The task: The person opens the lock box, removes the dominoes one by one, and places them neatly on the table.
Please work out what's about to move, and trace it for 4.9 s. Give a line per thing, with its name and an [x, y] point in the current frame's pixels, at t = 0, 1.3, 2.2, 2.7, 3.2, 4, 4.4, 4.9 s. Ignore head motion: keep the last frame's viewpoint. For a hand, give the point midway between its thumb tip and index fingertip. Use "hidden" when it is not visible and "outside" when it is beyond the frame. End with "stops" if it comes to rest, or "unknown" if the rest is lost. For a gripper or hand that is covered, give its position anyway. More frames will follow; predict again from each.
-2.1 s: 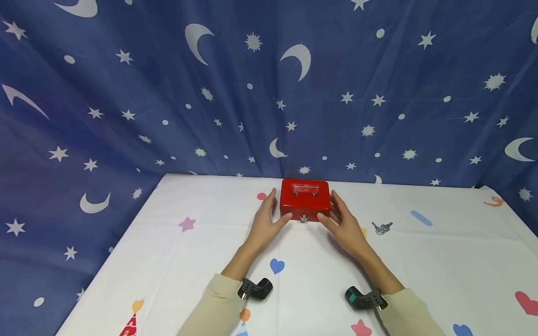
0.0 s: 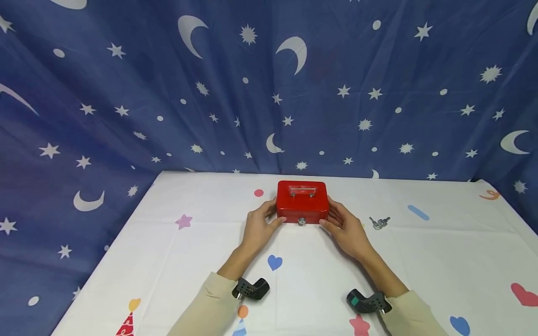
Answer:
red metal lock box: [302, 202] [302, 207] [301, 213] [301, 217] [301, 220] [301, 226] [302, 232] [301, 235]
left hand: [281, 208] [280, 215] [279, 222] [279, 225] [278, 228] [278, 235] [277, 242] [278, 244]
right hand: [323, 209] [322, 215] [325, 223] [324, 227] [325, 230] [325, 236] [327, 243] [327, 245]

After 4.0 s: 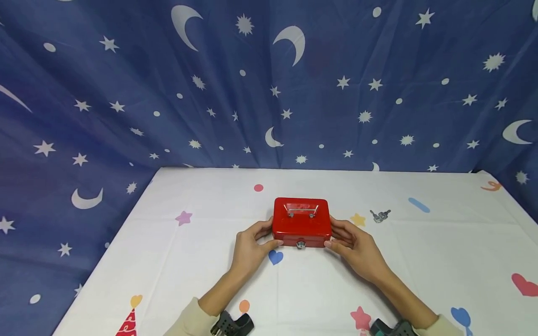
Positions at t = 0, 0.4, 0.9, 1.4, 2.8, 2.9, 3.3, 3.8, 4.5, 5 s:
left hand: [278, 230] [277, 237] [278, 239] [274, 231] [275, 225] [275, 223] [276, 219] [277, 218] [283, 217] [279, 213]
right hand: [325, 231] [327, 237] [327, 240] [326, 237] [328, 227] [328, 226] [329, 224] [330, 222] [329, 215] [330, 215]

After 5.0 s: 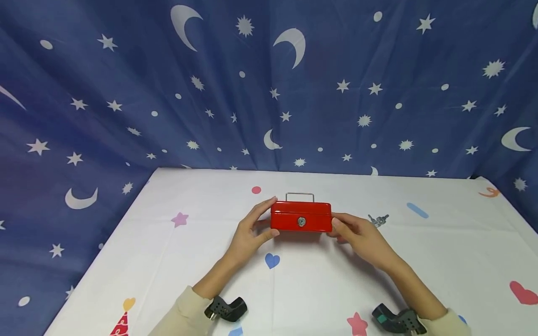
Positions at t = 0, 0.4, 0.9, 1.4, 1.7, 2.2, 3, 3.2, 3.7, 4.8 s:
small silver keys on a ring: [379, 220] [379, 220] [379, 220] [377, 220] [379, 222] [378, 224] [375, 224] [373, 225] [373, 221] [362, 214]
right hand: [328, 219] [343, 216] [370, 221] [377, 226] [379, 226] [380, 228] [375, 230] [373, 230] [372, 222] [360, 210]

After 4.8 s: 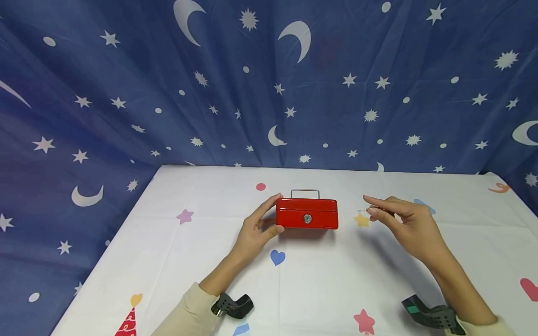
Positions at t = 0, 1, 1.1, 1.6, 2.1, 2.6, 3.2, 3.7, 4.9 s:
small silver keys on a ring: [369, 211] [318, 215] [315, 216] [312, 216] stops
right hand: [367, 207] [320, 214] [318, 216] [313, 219] [305, 223] stops

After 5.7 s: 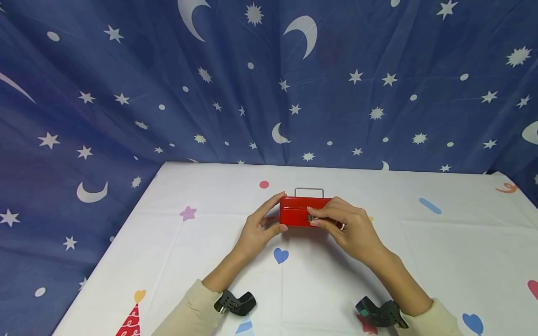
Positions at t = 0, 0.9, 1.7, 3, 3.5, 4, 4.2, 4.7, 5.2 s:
right hand: [310, 219] [311, 219] [311, 220] [313, 224] [313, 225] [312, 227] [311, 227] [317, 221] [335, 208]

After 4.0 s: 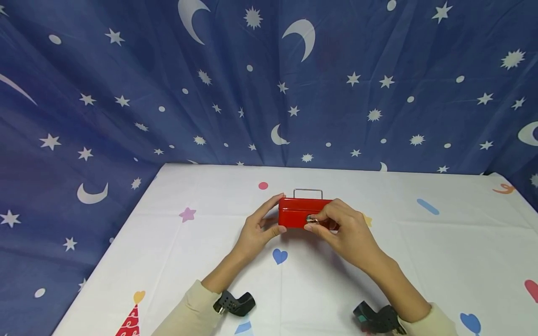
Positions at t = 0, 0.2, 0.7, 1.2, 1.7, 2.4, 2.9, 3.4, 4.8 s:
small silver keys on a ring: [312, 220] [312, 221] [311, 224] [311, 225] [311, 226] [310, 242] [308, 249] stops
right hand: [310, 227] [310, 228] [315, 221] [333, 209] [333, 219] [331, 228] stops

